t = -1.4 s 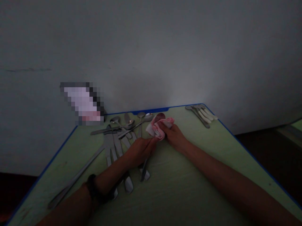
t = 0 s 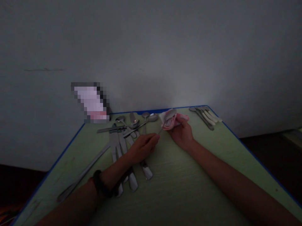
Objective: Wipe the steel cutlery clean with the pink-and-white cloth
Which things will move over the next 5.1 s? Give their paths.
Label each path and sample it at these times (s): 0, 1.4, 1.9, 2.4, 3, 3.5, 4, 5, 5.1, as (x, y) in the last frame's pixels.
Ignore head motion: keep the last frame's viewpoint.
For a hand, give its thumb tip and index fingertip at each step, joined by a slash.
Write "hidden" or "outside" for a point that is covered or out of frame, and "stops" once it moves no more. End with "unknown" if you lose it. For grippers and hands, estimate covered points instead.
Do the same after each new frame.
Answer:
pink-and-white cloth: (171, 121) (167, 124) (172, 123) (167, 125) stops
long steel serving spoon: (159, 134) (159, 137) (161, 138) (157, 135) (155, 128) (153, 130) (154, 130) (177, 114) (186, 109)
left hand: (159, 136)/(153, 148) (162, 141)/(156, 148) (162, 142)/(157, 150) (161, 138)/(155, 147) (155, 134)/(157, 138) (162, 138)/(159, 141) (162, 139)/(158, 139) (159, 136)/(160, 136) (160, 137)/(161, 137)
right hand: (176, 117)/(174, 116) (172, 117)/(167, 123) (174, 115)/(169, 120) (170, 120)/(168, 127) (173, 127)/(174, 122) (162, 145)/(161, 140) (161, 146)/(160, 139) (183, 122)/(184, 121) (191, 118)/(193, 116)

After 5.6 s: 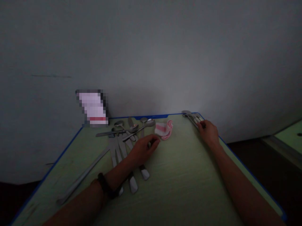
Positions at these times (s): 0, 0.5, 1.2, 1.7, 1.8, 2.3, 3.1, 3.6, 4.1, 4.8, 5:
right hand: (198, 124)/(199, 124) (198, 126)/(200, 126) (197, 127)/(199, 129) (197, 126)/(199, 127) (197, 125)/(199, 127) (196, 126)/(198, 127) (195, 126)/(197, 128) (194, 127)/(196, 129) (195, 128)/(199, 130) (188, 126)/(191, 123) (177, 133)/(173, 125)

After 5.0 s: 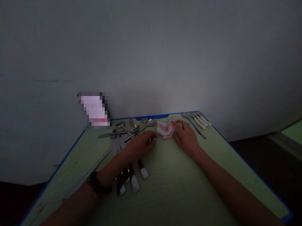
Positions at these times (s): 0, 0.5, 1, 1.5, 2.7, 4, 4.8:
pink-and-white cloth: (166, 130) (159, 128) (162, 124) (175, 118) (176, 121) (160, 122) (158, 122)
slender steel spoon: (141, 129) (137, 131) (141, 133) (155, 130) (148, 123) (155, 134) (155, 136)
left hand: (154, 140)/(156, 139) (132, 139)/(129, 136) (132, 143)/(132, 138) (146, 133)/(146, 139) (141, 128)/(145, 126) (154, 141)/(157, 142) (154, 140)/(155, 146)
right hand: (177, 132)/(174, 124) (165, 133)/(163, 125) (165, 129)/(166, 125) (173, 121)/(175, 119) (178, 117)/(177, 121) (164, 130)/(162, 125) (161, 133)/(159, 126)

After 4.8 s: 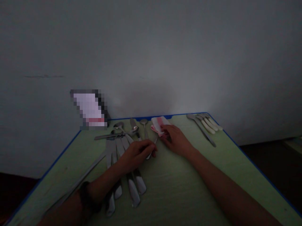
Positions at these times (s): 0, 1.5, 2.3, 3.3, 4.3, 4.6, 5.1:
pink-and-white cloth: (159, 126) (171, 127) (160, 134) (167, 124) (171, 130) (170, 132) (173, 135)
slender steel spoon: (156, 141) (150, 131) (146, 129) (159, 140) (160, 144) (160, 145) (163, 140)
left hand: (154, 147)/(156, 153) (143, 142)/(148, 144) (139, 141)/(145, 143) (152, 151)/(158, 155) (154, 153)/(158, 156) (154, 152)/(159, 156) (155, 152)/(159, 149)
right hand: (163, 138)/(161, 129) (177, 124)/(175, 126) (169, 133)/(169, 129) (171, 126)/(171, 123) (173, 128)/(170, 125) (172, 128)/(169, 127) (173, 131)/(172, 127)

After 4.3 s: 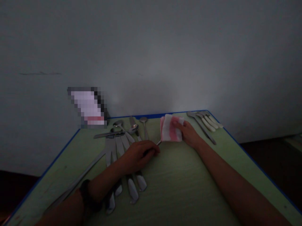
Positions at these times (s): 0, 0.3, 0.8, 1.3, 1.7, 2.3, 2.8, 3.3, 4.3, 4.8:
left hand: (154, 151)/(158, 154) (154, 150)/(159, 154) (155, 150)/(159, 147) (155, 151)/(159, 147) (156, 151)/(159, 147) (155, 152)/(159, 148) (154, 152)/(159, 149) stops

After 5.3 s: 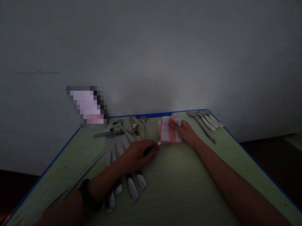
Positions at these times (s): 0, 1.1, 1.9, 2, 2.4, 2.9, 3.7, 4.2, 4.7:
slender steel spoon: (159, 143) (156, 138) stops
left hand: (155, 151)/(158, 151) (150, 144)/(154, 144) stops

